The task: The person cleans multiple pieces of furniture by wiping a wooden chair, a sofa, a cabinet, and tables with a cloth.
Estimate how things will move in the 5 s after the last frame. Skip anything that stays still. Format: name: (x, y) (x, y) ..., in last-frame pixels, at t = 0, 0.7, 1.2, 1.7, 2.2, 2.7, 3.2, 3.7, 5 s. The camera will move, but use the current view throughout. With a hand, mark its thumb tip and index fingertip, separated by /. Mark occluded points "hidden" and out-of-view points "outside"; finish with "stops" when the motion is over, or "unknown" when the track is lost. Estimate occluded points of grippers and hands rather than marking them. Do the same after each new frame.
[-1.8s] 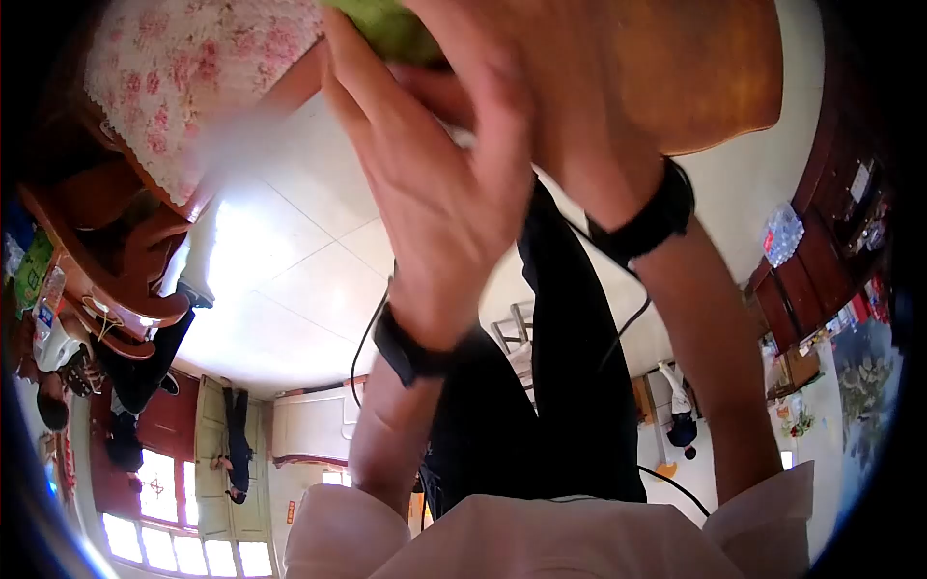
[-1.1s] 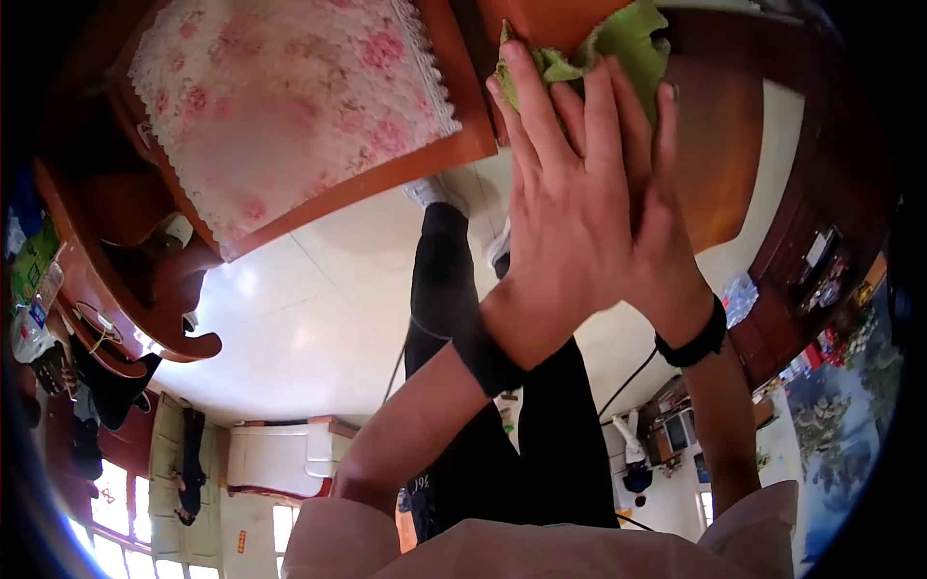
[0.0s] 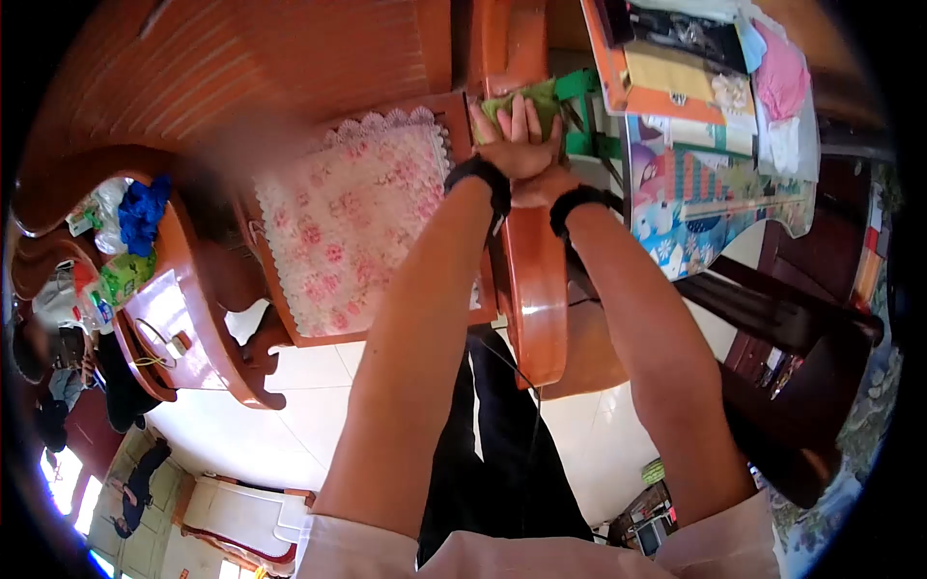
green cleaning cloth: (521, 110) (524, 118) (512, 174) (350, 90) outside (384, 23) (381, 123) (380, 256) (440, 360)
left hand: (548, 147)/(549, 118) (553, 162)/(536, 121) (506, 212)/(495, 179) (377, 272)/(348, 174) unknown
right hand: (487, 178)/(477, 122) (496, 185)/(493, 136) (457, 260)/(463, 215) (328, 267)/(324, 166) outside (365, 71)/(352, 46) (370, 165)/(377, 127) (399, 276)/(390, 257) (408, 417)/(417, 415)

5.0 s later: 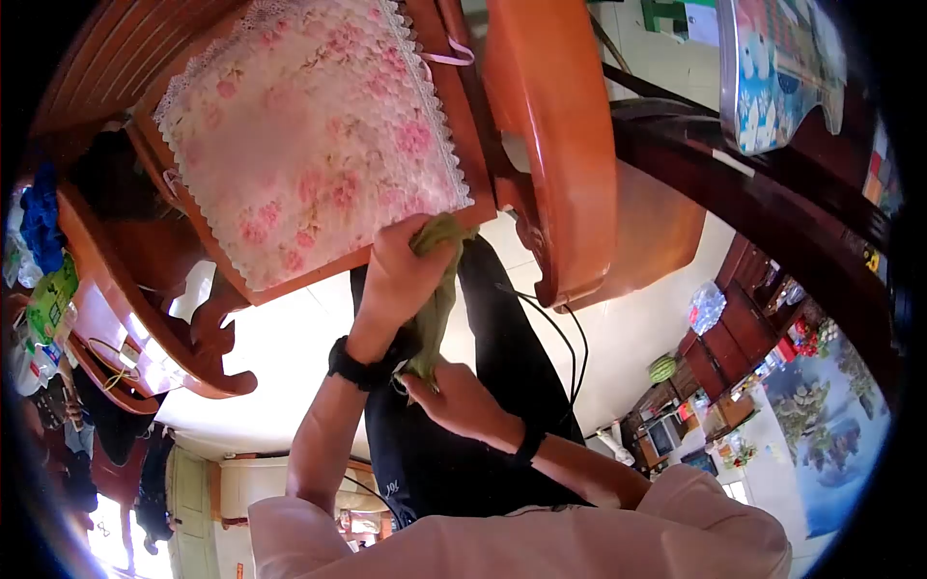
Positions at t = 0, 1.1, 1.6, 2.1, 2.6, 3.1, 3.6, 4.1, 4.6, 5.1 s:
green cleaning cloth: (433, 289) (282, 365) (264, 396) (267, 383) (248, 413) (194, 394) (185, 379) (146, 310) (121, 282) (194, 372)
left hand: (450, 240)/(444, 234) (267, 362)/(283, 360) (272, 411)/(265, 401) (286, 417)/(269, 409) (249, 438)/(228, 435) (232, 433)/(216, 433) (214, 380)/(184, 386) (128, 326)/(118, 324) (130, 305)/(111, 304) (203, 363)/(186, 396)
right hand: (404, 381)/(416, 373) (313, 376)/(290, 355) (279, 384)/(248, 384) (300, 386)/(281, 376) (281, 406)/(266, 403) (160, 356)/(160, 364) (182, 375)/(160, 373) (115, 303)/(104, 291) (104, 269)/(97, 262) (180, 377)/(166, 371)

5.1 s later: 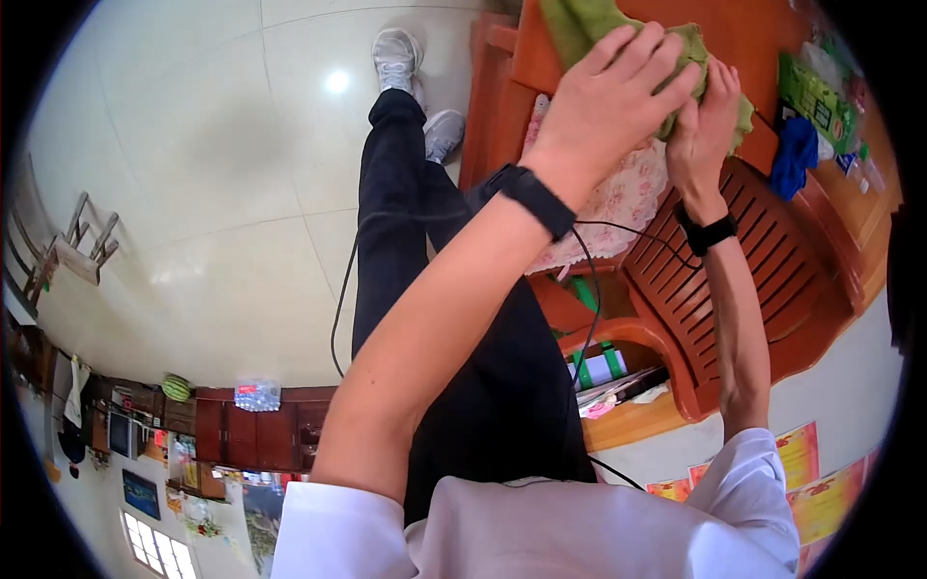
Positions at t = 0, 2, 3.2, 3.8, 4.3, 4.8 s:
green cleaning cloth: (652, 58) outside outside (126, 405) hidden hidden
right hand: (690, 94)/(705, 55) outside (686, 7)/outside (102, 390)/(81, 393) unknown

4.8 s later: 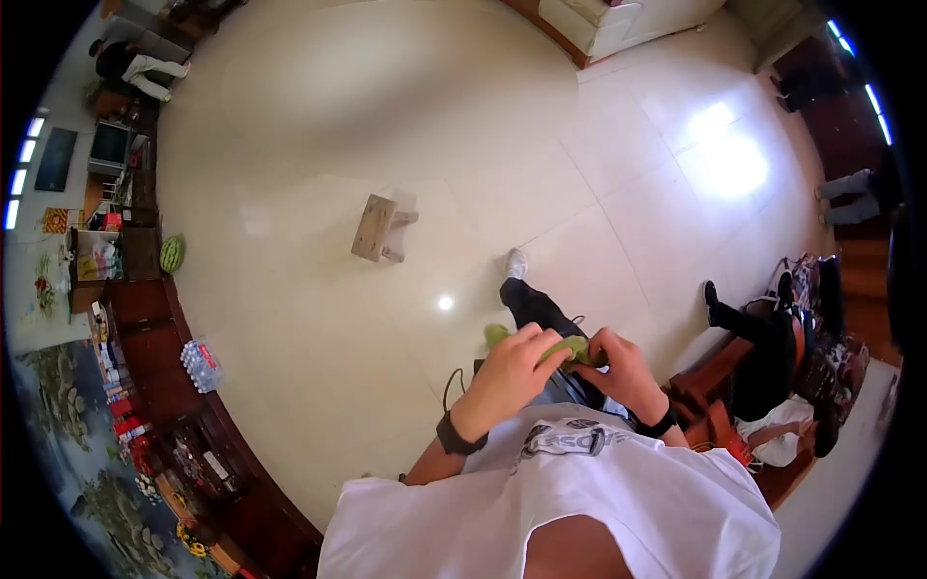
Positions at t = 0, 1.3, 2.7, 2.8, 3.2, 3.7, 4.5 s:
green cleaning cloth: (550, 349) (603, 10) outside outside outside stops
left hand: (561, 354)/(554, 344) (615, 8)/(612, 4) outside outside outside outside outside
right hand: (573, 371)/(591, 355) (624, 30)/(627, 24) outside outside outside outside outside

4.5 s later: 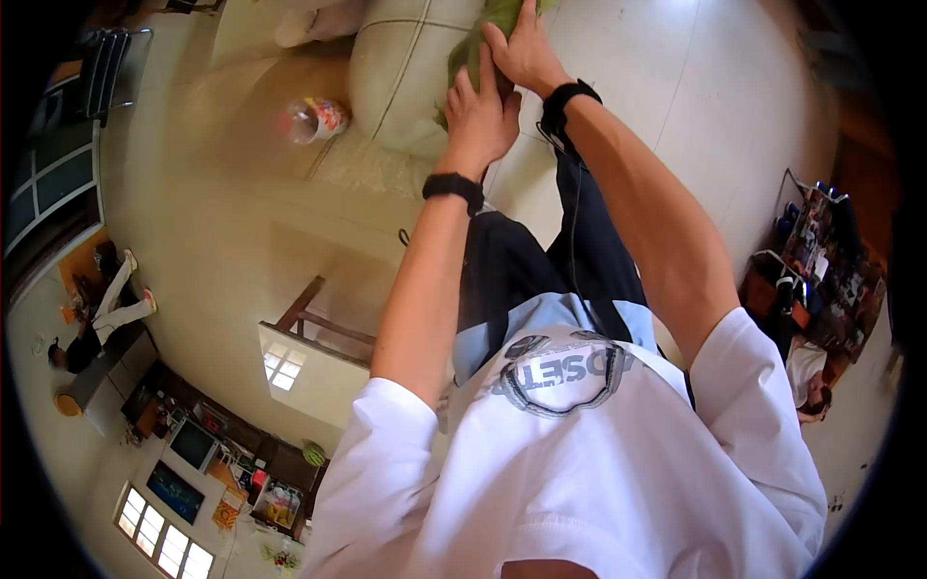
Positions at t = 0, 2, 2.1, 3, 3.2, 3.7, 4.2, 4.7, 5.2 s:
green cleaning cloth: (485, 43) hidden hidden (453, 223) (454, 236) (457, 219) (476, 94) (469, 136) (522, 102)

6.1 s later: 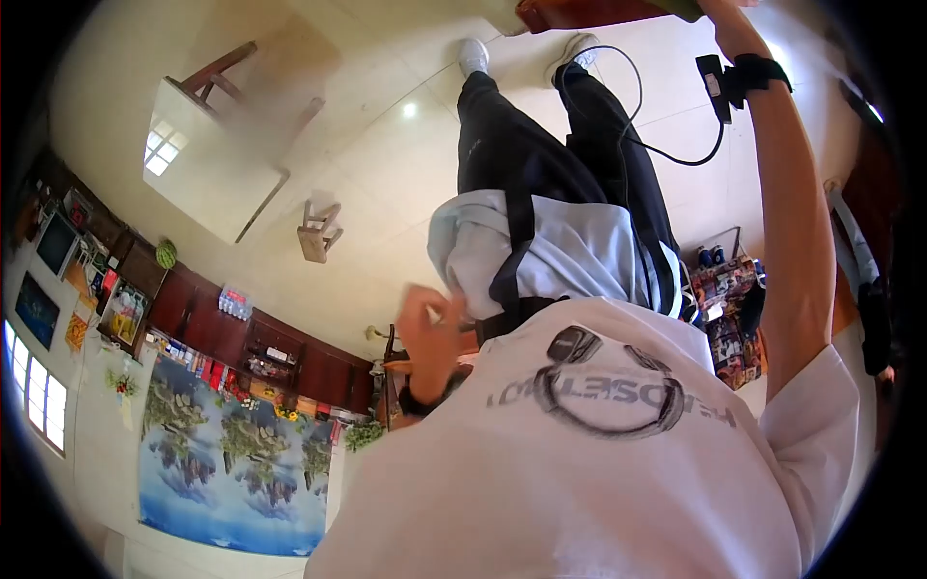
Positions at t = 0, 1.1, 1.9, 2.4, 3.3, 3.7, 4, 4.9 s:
green cleaning cloth: (681, 7) (679, 11) hidden hidden outside hidden hidden (623, 1)
left hand: (460, 300)/(443, 296) (472, 368)/(466, 349) (453, 338)/(456, 330) (478, 327)/(466, 350) (693, 6)/outside unknown

